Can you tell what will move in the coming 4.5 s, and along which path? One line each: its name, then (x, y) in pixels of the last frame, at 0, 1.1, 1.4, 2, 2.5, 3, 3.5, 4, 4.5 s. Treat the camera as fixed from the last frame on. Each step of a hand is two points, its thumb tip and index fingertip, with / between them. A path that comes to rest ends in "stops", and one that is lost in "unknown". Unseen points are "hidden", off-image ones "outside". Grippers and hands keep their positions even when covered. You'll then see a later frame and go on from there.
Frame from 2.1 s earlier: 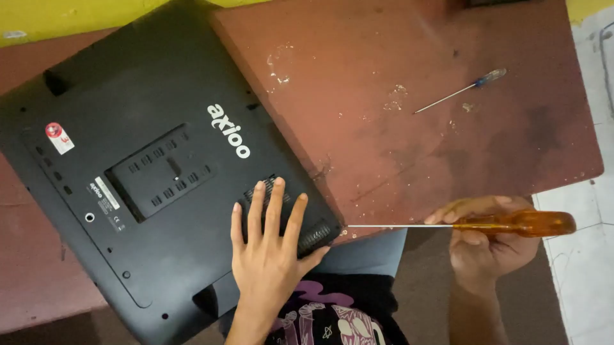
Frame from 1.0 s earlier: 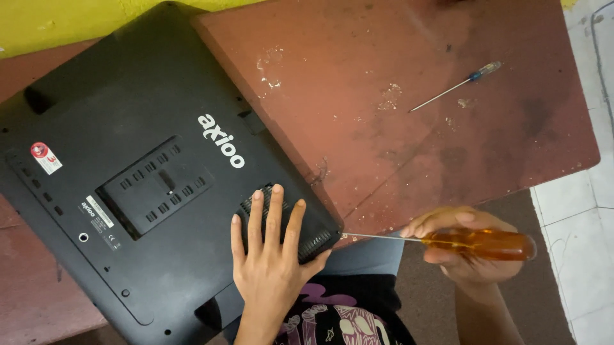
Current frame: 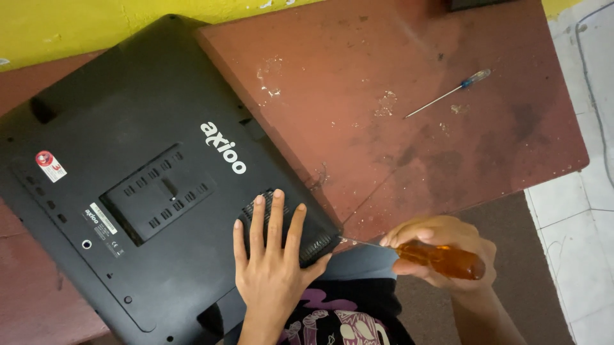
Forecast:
long orange-handled screwdriver: (406, 250) (388, 263) (387, 257) (384, 261) (379, 267) (384, 266) (382, 271) (384, 266) (378, 271)
right hand: (396, 274)/(419, 236) (365, 275)/(419, 241) (397, 266)/(435, 247) (398, 275)/(418, 258) (359, 283)/(381, 275) (375, 277)/(397, 271) (384, 277)/(392, 270) (361, 276)/(387, 260) (365, 278)/(391, 265)

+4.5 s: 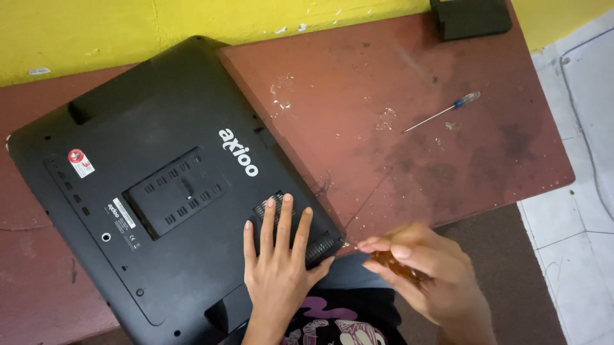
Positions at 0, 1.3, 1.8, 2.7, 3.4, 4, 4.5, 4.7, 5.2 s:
long orange-handled screwdriver: (380, 257) (373, 258) (375, 260) (384, 259) (389, 258) (396, 245) (394, 250) (391, 246) (387, 258)
right hand: (368, 269)/(392, 245) (389, 267)/(381, 256) (354, 269)/(379, 263) (373, 278)/(385, 257) (370, 269)/(397, 252) (406, 256)/(427, 223) (380, 263)/(420, 232) (405, 255)/(429, 226) (370, 273)/(399, 253)

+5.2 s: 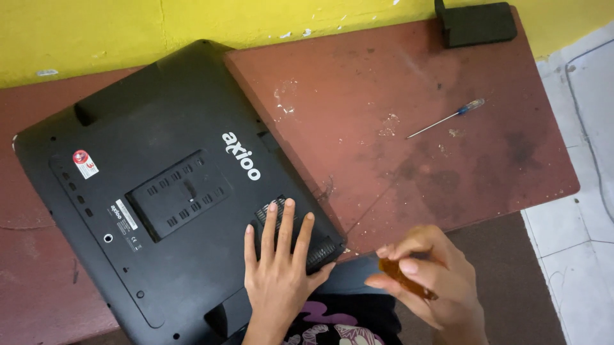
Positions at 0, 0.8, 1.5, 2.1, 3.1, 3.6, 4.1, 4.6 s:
long orange-handled screwdriver: (389, 265) (385, 260) (378, 265) (375, 267) (374, 263) (380, 255) (382, 266) (383, 272)
right hand: (372, 280)/(402, 261) (395, 271)/(378, 262) (382, 279)/(384, 273) (366, 282)/(379, 266) (381, 276)/(385, 263) (366, 263)/(382, 248) (373, 280)/(395, 259) (386, 282)/(378, 285)

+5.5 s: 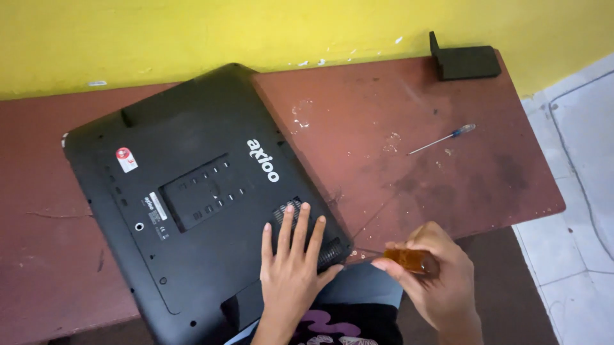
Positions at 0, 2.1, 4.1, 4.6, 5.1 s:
black Axioo all-in-one computer: (204, 192) (181, 204) (238, 174) (234, 162) (234, 162)
long orange-handled screwdriver: (395, 256) (308, 105) (466, 145) (552, 106) (555, 94)
left hand: (337, 262)/(321, 220) (161, 316)/outside (136, 200)/(117, 170) unknown
right hand: (378, 266)/(403, 255) (259, 120)/(289, 108) (472, 140)/(466, 141) (586, 98)/(608, 92) (590, 91)/(594, 100)

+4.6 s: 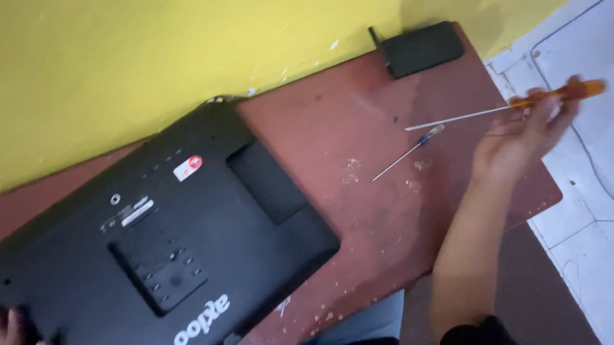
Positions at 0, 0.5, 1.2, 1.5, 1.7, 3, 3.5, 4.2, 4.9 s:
long orange-handled screwdriver: (515, 104) (516, 92) (493, 89) (491, 88) (492, 89) (487, 94) (445, 165) (337, 214) (332, 219)
small black screw: (395, 120) (395, 120) (388, 127) hidden hidden hidden hidden (247, 259) (249, 254)
right hand: (554, 94)/(580, 79) (556, 86)/(565, 92) (530, 87)/(527, 95) (528, 87)/(526, 96) (531, 86)/(527, 97) (526, 93)/(523, 104) (487, 168)/(498, 160) (367, 204)/(378, 186) (357, 213)/(365, 194)

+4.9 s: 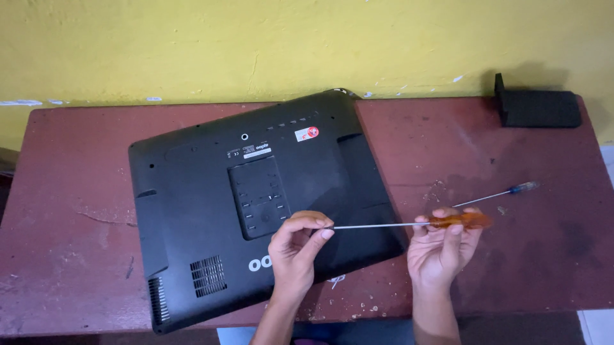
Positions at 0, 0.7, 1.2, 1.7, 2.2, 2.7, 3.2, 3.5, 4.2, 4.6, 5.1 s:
long orange-handled screwdriver: (425, 223) (420, 219) (409, 233) (408, 268) (354, 295) (334, 297) (323, 301) (316, 301) (312, 301) (310, 297) (298, 298)
small black screw: (329, 228) (329, 225) (309, 251) (301, 279) (279, 293) (272, 291) hidden hidden hidden hidden hidden
left hand: (332, 231)/(321, 227) (189, 292)/(185, 278) (225, 318)/(219, 321) (227, 326)/(214, 344) (236, 325)/(221, 342) (238, 324)/(224, 341) stops
right hand: (455, 225)/(465, 212) (447, 222)/(459, 208) (440, 236)/(458, 211) (430, 278)/(471, 248) (368, 315)/(389, 278) (347, 321)/(354, 283) (325, 326)/(333, 288) (317, 325)/(323, 290) (310, 324)/(316, 289) (309, 322)/(313, 284) (321, 306)/(300, 291)

